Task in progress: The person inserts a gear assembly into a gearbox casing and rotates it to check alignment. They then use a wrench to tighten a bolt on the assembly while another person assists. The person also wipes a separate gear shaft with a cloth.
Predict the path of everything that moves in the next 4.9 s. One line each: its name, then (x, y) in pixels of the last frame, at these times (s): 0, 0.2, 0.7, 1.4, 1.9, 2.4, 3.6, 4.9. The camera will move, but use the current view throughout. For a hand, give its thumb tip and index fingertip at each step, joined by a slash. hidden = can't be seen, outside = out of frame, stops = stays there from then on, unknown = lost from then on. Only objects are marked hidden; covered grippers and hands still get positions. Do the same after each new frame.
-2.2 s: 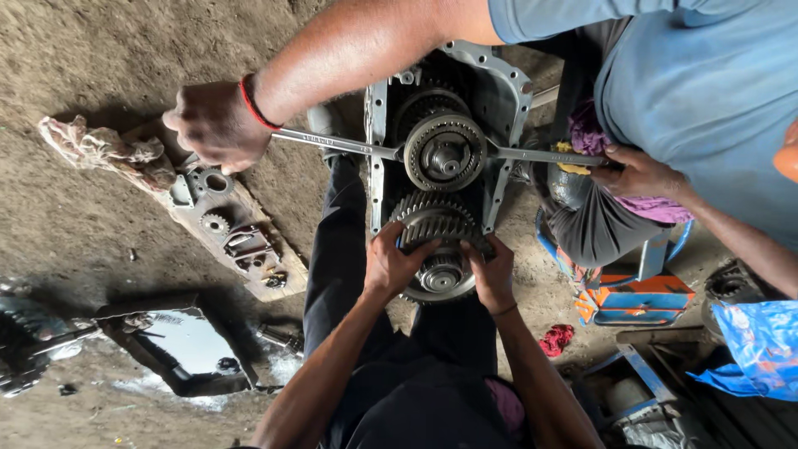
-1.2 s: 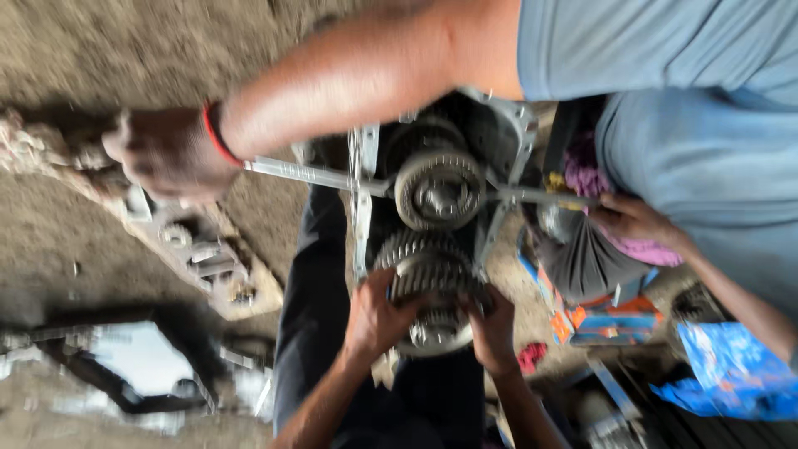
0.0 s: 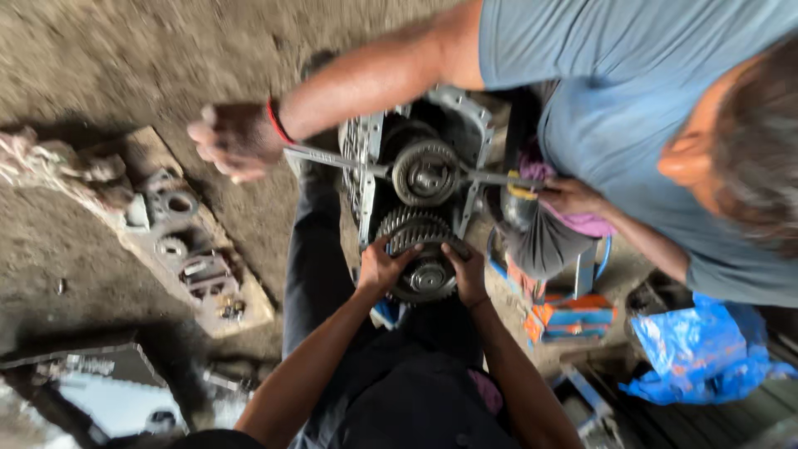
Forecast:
large helical gear assembly: (419, 256) (420, 259) (419, 243) (425, 247) stops
left hand: (421, 250)/(397, 240) (421, 252)/(399, 244) (416, 249)/(389, 235) (426, 257)/(400, 243) (425, 254)/(403, 243) (425, 255)/(402, 243) (420, 246)/(395, 241) (423, 223)/(397, 226)
right hand: (445, 248)/(443, 247) (447, 252)/(441, 248) (448, 251)/(441, 244) (449, 255)/(445, 247) (446, 250)/(445, 244) (447, 251)/(444, 247) (445, 244)/(442, 245) (447, 219)/(444, 232)

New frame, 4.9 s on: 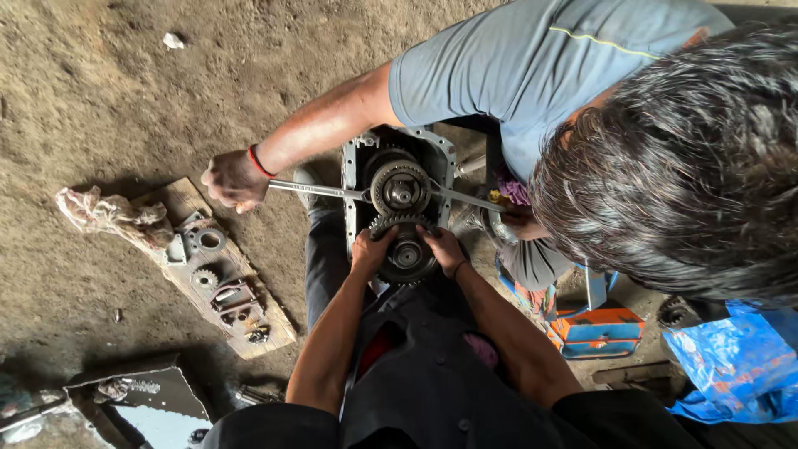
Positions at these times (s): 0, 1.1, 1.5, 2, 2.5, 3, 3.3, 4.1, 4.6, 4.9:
large helical gear assembly: (404, 248) (405, 238) (409, 239) (402, 244) (387, 247) (392, 244) (396, 238) (384, 232) (387, 244) (390, 240)
grey ribbed gearbox casing: (398, 200) (398, 200) (398, 200) (398, 200) (380, 192) (389, 202) (376, 197) stops
left hand: (396, 231)/(378, 236) (397, 225)/(378, 233) (396, 231)/(375, 234) (352, 233)/(329, 216) (343, 231)/(338, 212) (338, 229)/(336, 208) (361, 259)/(354, 226) (396, 252)/(383, 207) (394, 259)/(382, 216) (405, 255)/(383, 212)
right hand: (420, 227)/(422, 240) (407, 270)/(421, 241) (407, 264)/(420, 238) (390, 264)/(401, 223) (382, 244)/(392, 221) (384, 242)/(396, 216) (404, 251)/(420, 215) (395, 249)/(421, 220) (395, 256)/(422, 229) (401, 254)/(419, 223)

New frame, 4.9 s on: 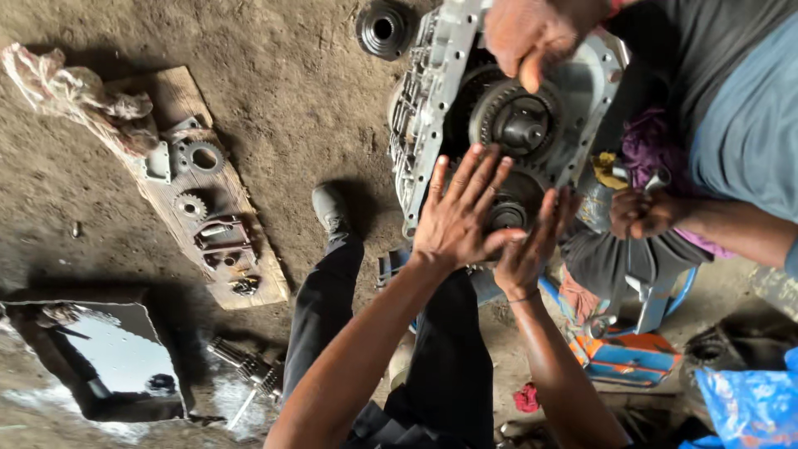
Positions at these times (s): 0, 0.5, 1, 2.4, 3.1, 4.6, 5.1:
large helical gear assembly: (501, 210) (502, 216) (497, 205) (486, 236) (512, 237) hidden (524, 247)
long green-handled screwdriver: hidden hidden hidden hidden (470, 313) (380, 282) (487, 269)
left hand: (522, 238)/(502, 161) (513, 234)/(484, 162) (500, 232)/(494, 175) (399, 211)/(391, 174) (513, 256)/(530, 209) unknown
right hand: (518, 235)/(556, 192) (476, 214)/(524, 170) (480, 210)/(520, 177) (526, 257)/(552, 246) (463, 277)/(467, 262) (408, 286)/(410, 278) (490, 291)/(483, 282)

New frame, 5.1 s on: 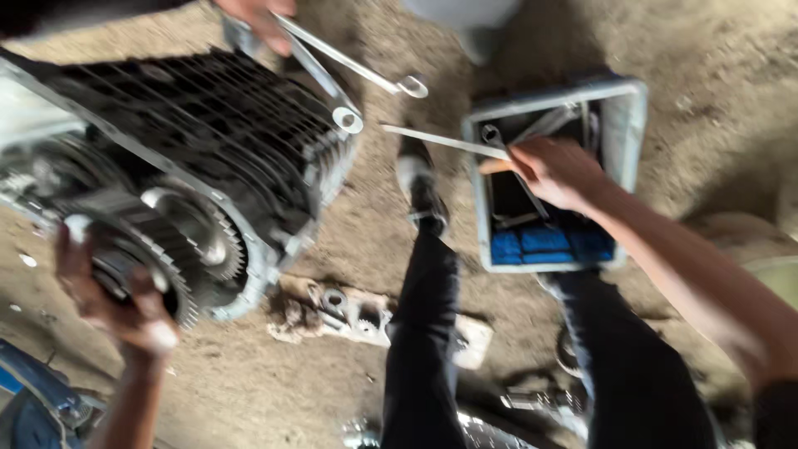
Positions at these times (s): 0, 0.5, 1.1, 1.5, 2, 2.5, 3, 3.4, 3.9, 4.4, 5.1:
large helical gear assembly: (135, 256) (140, 254) (139, 258) (153, 257) (120, 245) (146, 256) (159, 260) (156, 267) (138, 285) (160, 304) (129, 289)
grey ribbed gearbox casing: (181, 175) (181, 175) (181, 175) (181, 175) (181, 175) (181, 175) (181, 175) (181, 175) (181, 175) (181, 175) (208, 174)
long green-handled screwdriver: (480, 150) (363, 96) (369, 92) (374, 90) (372, 85) (417, 121) (510, 206) (570, 202) (528, 235) hidden hidden
left hand: (143, 273)/(93, 228) (136, 264)/(86, 228) (148, 264)/(94, 235) (170, 274)/(124, 249) (154, 257)/(93, 226) (159, 254)/(103, 224) (175, 265)/(122, 236) (181, 275)/(127, 248) (190, 271)/(133, 234) (133, 347)/(132, 322) (146, 304)/(167, 276)
right hand: (513, 165)/(495, 167) (378, 65)/(375, 52) (369, 65)/(370, 54) (372, 76)/(378, 72) (388, 83)/(391, 76) (421, 94)/(416, 79) (539, 214)/(555, 228) (590, 217)/(610, 229) (537, 253)/(560, 234) (341, 304)/(340, 284) (128, 316)/(66, 279)

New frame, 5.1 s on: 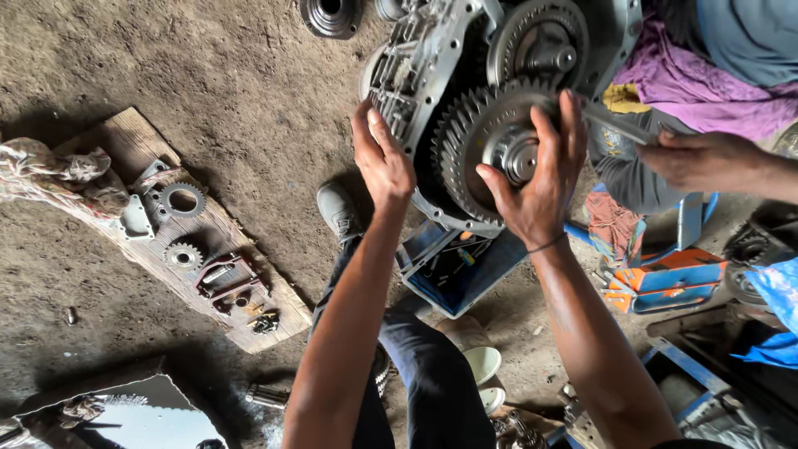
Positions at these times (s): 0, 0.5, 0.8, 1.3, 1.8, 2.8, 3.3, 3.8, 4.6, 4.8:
large helical gear assembly: (501, 150) (499, 149) (497, 154) (496, 142) (496, 147) (491, 152) (492, 165) (492, 167) (496, 147) (494, 147)
grey ribbed gearbox casing: (493, 100) (488, 106) (477, 119) (483, 98) (491, 91) (489, 99) (493, 98) (500, 91) (501, 89) (493, 90)
right hand: (481, 164)/(537, 114) (495, 140)/(517, 127) (499, 144)/(520, 131) (500, 134)/(521, 122) (498, 134)/(522, 125) (498, 142)/(519, 133) (498, 162)/(519, 155) (498, 161)/(517, 152) (499, 130)/(521, 122) (497, 130)/(517, 125)

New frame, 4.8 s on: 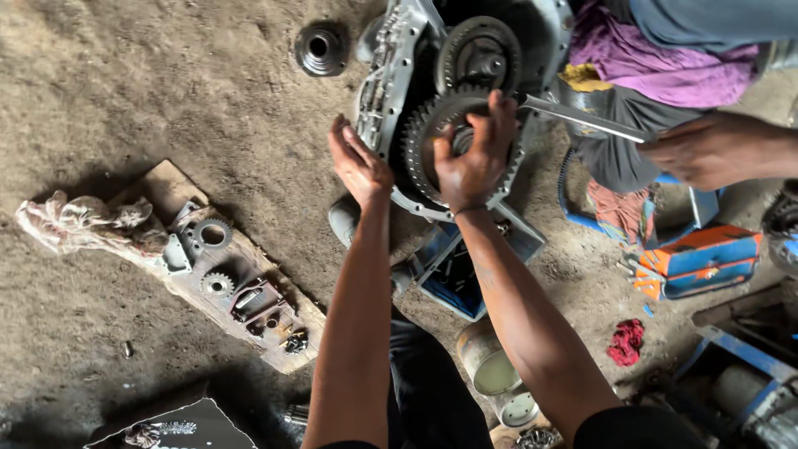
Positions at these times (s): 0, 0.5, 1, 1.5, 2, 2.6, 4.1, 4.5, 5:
large helical gear assembly: (456, 143) (459, 154) (466, 156) (467, 150) (467, 139) (475, 151) (461, 161) stops
left hand: (346, 130)/(340, 117) (424, 145)/(400, 115) (504, 162)/(482, 103) (496, 145)/(469, 98) (493, 140)/(458, 97) (494, 154)/(463, 87) (230, 443)/(194, 431) outside outside/(129, 446)
right hand: (452, 128)/(468, 121) (447, 178)/(493, 115) (468, 165)/(486, 109) (457, 179)/(467, 114) (464, 161)/(460, 111) (462, 190)/(514, 127) outside/(546, 440) (553, 379)/(552, 358) (479, 373)/(489, 385)

